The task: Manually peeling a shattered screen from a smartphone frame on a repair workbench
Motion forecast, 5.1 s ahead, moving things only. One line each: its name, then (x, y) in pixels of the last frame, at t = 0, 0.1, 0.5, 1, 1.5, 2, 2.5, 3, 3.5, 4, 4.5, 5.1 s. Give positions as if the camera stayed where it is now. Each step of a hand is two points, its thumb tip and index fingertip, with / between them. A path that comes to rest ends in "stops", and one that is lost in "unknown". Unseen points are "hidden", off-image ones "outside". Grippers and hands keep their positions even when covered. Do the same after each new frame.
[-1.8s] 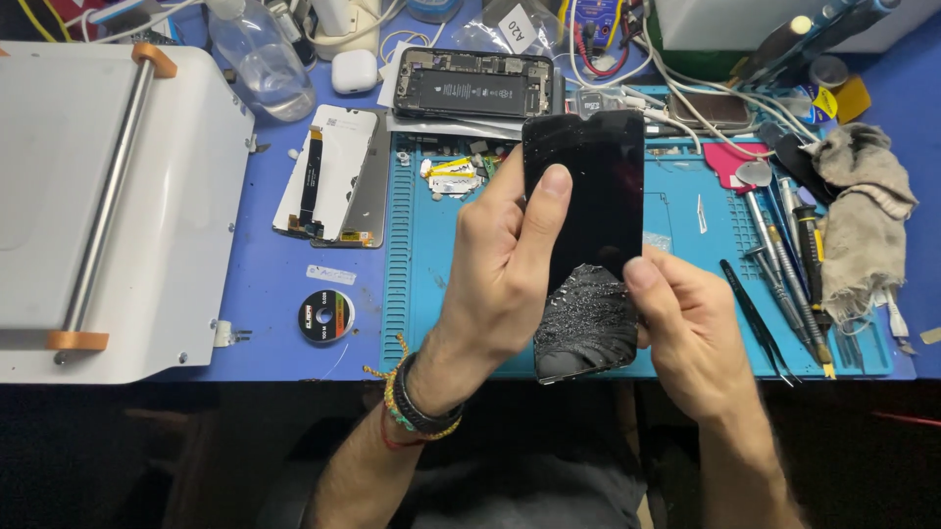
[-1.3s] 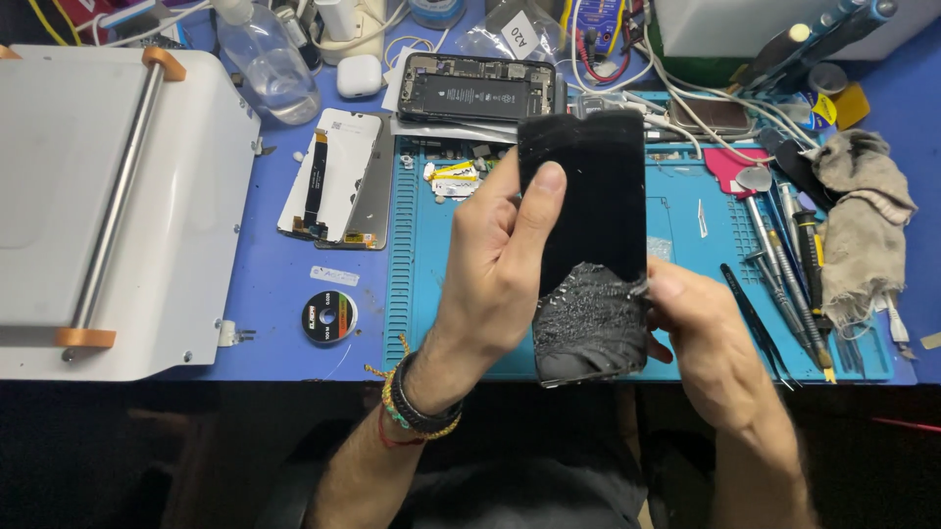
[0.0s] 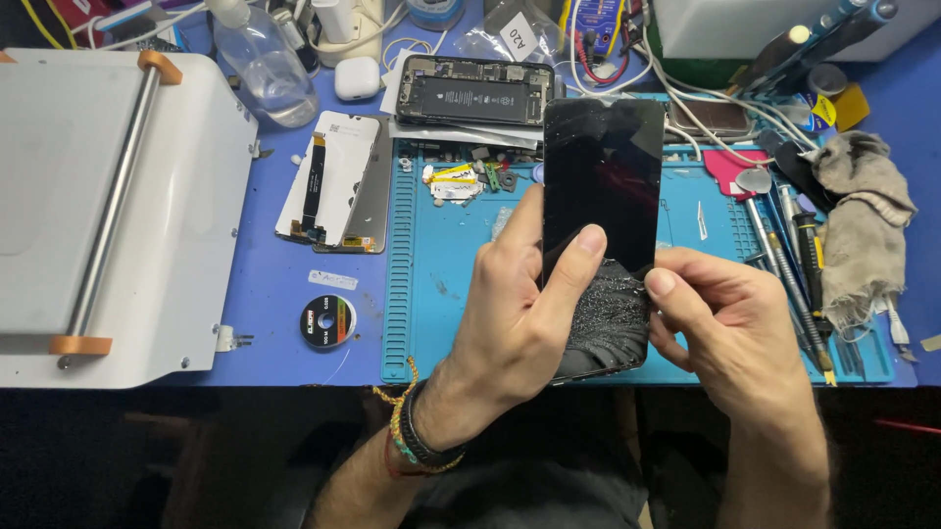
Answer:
black phone display panel with glue residue: (598, 242) (596, 239) (600, 236) (600, 236) (579, 229) (587, 223) (531, 235) (354, 256) (390, 264) (427, 273) (426, 259) (563, 224)
white foam wrap pad: (652, 257) (652, 257) (652, 257) (652, 257) (652, 257) (652, 257) (652, 257) (548, 249) (558, 281) (571, 306) stops
left hand: (597, 227)/(571, 252) (593, 226)/(575, 235) (596, 225)/(587, 231) (594, 226)/(600, 201) (575, 221)/(572, 167) (588, 233)/(570, 220) (529, 249)/(514, 209) (349, 262)/(301, 191) (422, 243)/(384, 207) (445, 262)/(419, 239) (427, 264)/(402, 226) (559, 219)/(562, 182)
right hand: (652, 271)/(632, 288) (653, 266)/(625, 276) (651, 261)/(636, 274) (659, 254)/(649, 290) (694, 245)/(676, 215) (639, 273)/(644, 264) (650, 274)/(658, 277) (603, 234)/(603, 228) (595, 251)/(598, 250) (578, 217)/(582, 213) (580, 225)/(570, 216) (621, 252)/(598, 294)

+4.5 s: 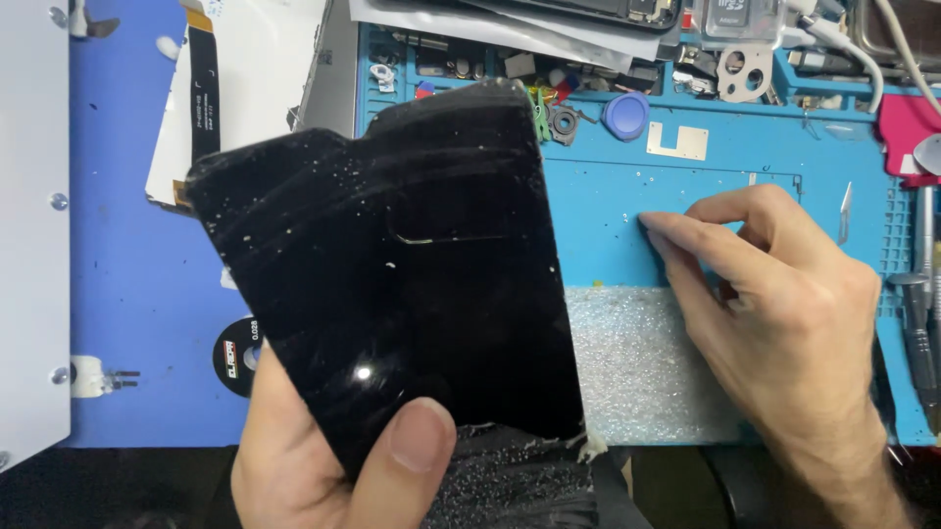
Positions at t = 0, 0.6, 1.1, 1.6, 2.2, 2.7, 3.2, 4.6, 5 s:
black phone display panel with glue residue: (426, 353) (719, 330) (764, 397) (766, 414) (721, 366) (706, 354) (692, 405) (708, 373) (714, 374)
left hand: (434, 392)/(376, 258) (791, 420)/(766, 270) outside/(795, 438) (825, 506)/(759, 454) (787, 472)/(736, 388) (793, 494)/(736, 397) (809, 445)/(726, 503) (830, 416)/(674, 495) (831, 416)/(680, 490)
right hand: (665, 230)/(654, 217) (801, 372)/(714, 399) (840, 435)/(735, 424) (882, 477)/(739, 446) (793, 364)/(723, 426) (794, 359)/(708, 417) (786, 438)/(697, 436) (776, 391)/(709, 428) (789, 386)/(700, 420)

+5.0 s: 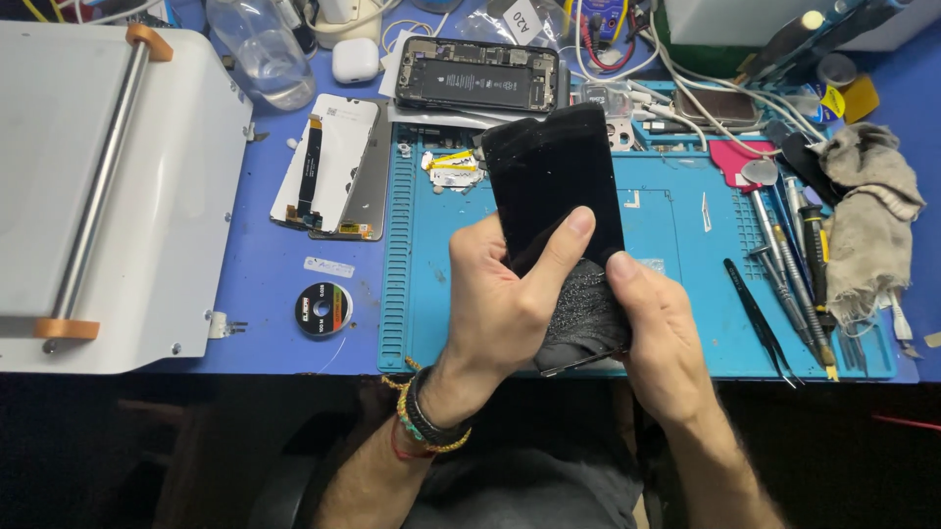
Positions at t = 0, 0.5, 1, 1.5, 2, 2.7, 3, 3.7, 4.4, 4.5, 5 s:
black phone display panel with glue residue: (562, 238) (565, 244) (557, 245) (558, 238) (553, 236) (553, 239) (553, 236) (551, 238) (542, 232) (546, 233) (500, 234)
left hand: (585, 220)/(536, 274) (583, 220)/(535, 275) (573, 218)/(524, 273) (578, 224)/(521, 283) (574, 221)/(525, 278) (571, 215)/(524, 276) (576, 217)/(531, 279) (573, 216)/(532, 277) (561, 209)/(510, 270) (562, 212)/(510, 274) (518, 215)/(471, 282)
right hand: (622, 261)/(585, 297) (644, 278)/(577, 286) (641, 296)/(610, 315) (618, 278)/(604, 306) (622, 271)/(589, 283) (621, 291)/(576, 287) (614, 273)/(595, 295) (628, 293)/(577, 243) (622, 287)/(600, 298) (648, 279)/(610, 289) (794, 494)/(769, 463)

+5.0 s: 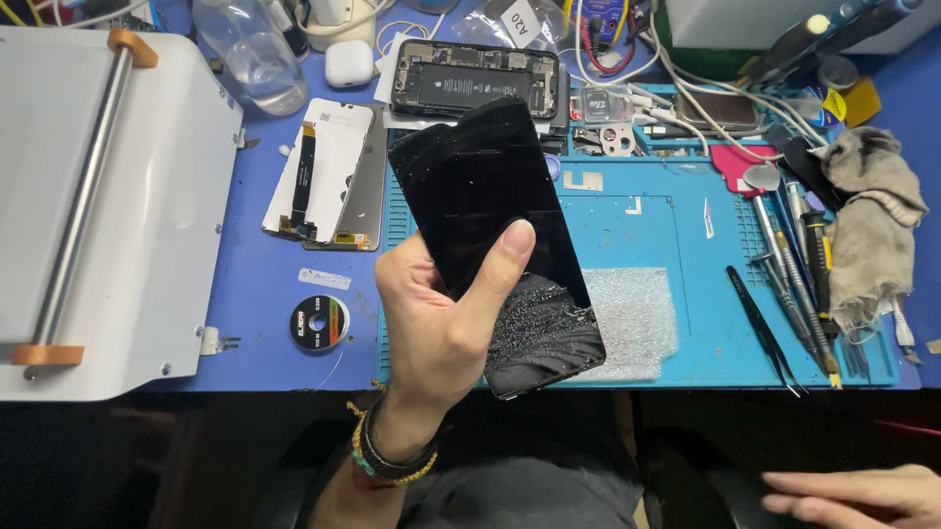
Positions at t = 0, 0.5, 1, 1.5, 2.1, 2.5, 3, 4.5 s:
black phone display panel with glue residue: (507, 250) (552, 251) (583, 280) (615, 278) (618, 284) (600, 279) stops
left hand: (525, 230)/(477, 300) (557, 221)/(493, 286) (554, 230)/(501, 293) (603, 249)/(562, 322) (592, 240)/(553, 311) (572, 226)/(543, 294) (571, 227)/(539, 297) (577, 235)/(539, 302)

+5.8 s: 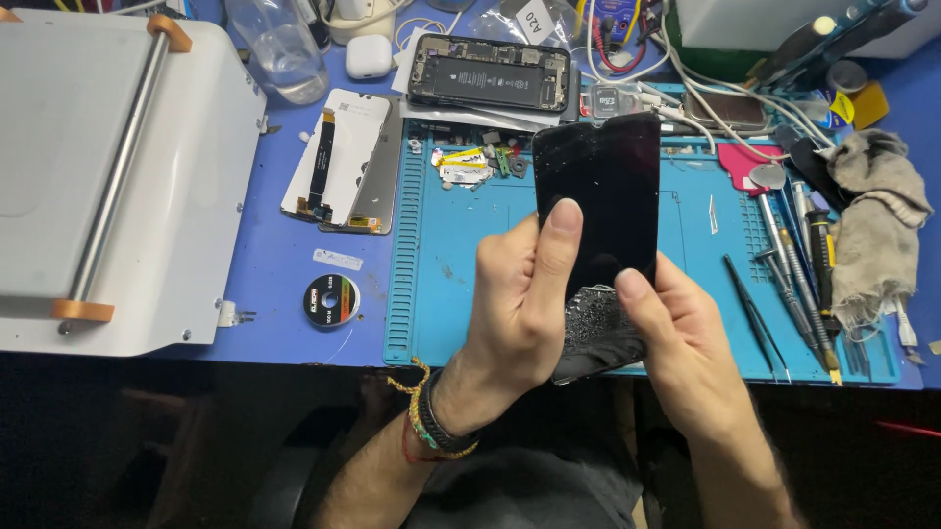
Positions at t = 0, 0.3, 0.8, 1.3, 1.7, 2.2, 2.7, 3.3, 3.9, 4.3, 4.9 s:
black phone display panel with glue residue: (597, 250) (594, 252) (591, 252) (594, 259) (594, 261) (597, 258) (572, 243) (577, 259) (608, 283) (612, 277) (600, 267)
left hand: (567, 212)/(534, 278) (559, 204)/(531, 272) (558, 199)/(526, 266) (563, 202)/(529, 269) (563, 203)/(532, 272) (563, 207)/(534, 277) (527, 194)/(491, 261) (545, 209)/(501, 274) (586, 233)/(549, 300) (584, 225)/(543, 291) (575, 213)/(535, 277)
right hand: (627, 276)/(589, 239) (620, 292)/(581, 236) (615, 298)/(577, 232) (616, 304)/(582, 233) (609, 298)/(583, 232) (605, 299)/(587, 231) (742, 266)/(686, 282) (672, 308)/(640, 300) (626, 326)/(586, 277) (633, 322)/(596, 265) (636, 314)/(583, 248)

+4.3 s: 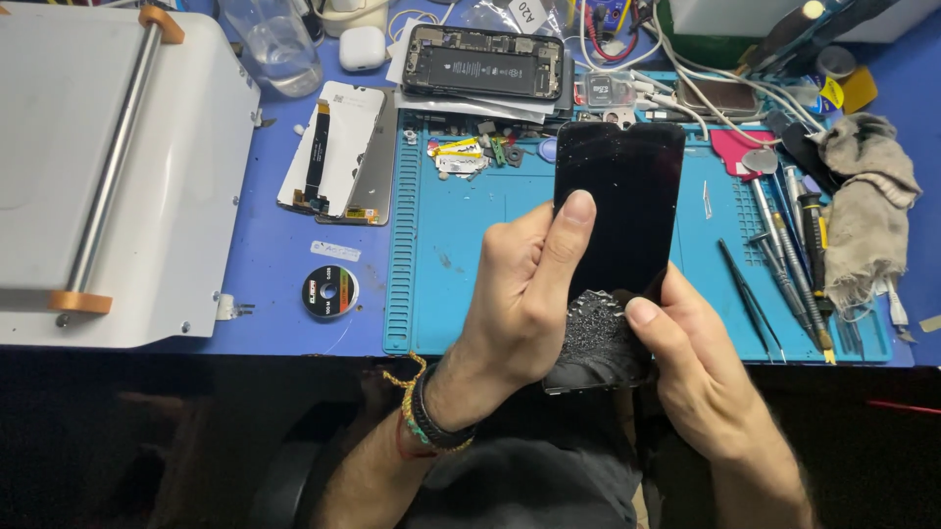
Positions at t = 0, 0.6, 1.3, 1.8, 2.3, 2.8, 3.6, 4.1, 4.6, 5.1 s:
black phone display panel with glue residue: (609, 259) (597, 249) (595, 241) (599, 242) (594, 241) (591, 239) (585, 230) (576, 225) (588, 240) (582, 237)
left hand: (581, 205)/(542, 272) (572, 193)/(533, 259) (573, 181)/(530, 246) (572, 181)/(530, 243) (568, 179)/(524, 242) (558, 180)/(519, 245) (548, 186)/(517, 255) (533, 178)/(501, 247) (544, 192)/(515, 264) (537, 187)/(500, 256)
right hand: (631, 303)/(593, 249) (633, 294)/(580, 233) (618, 287)/(585, 262) (622, 292)/(584, 235) (631, 295)/(587, 286) (636, 303)/(581, 293) (620, 284)/(579, 256) (668, 281)/(635, 273) (630, 315)/(606, 316) (710, 284)/(637, 295)

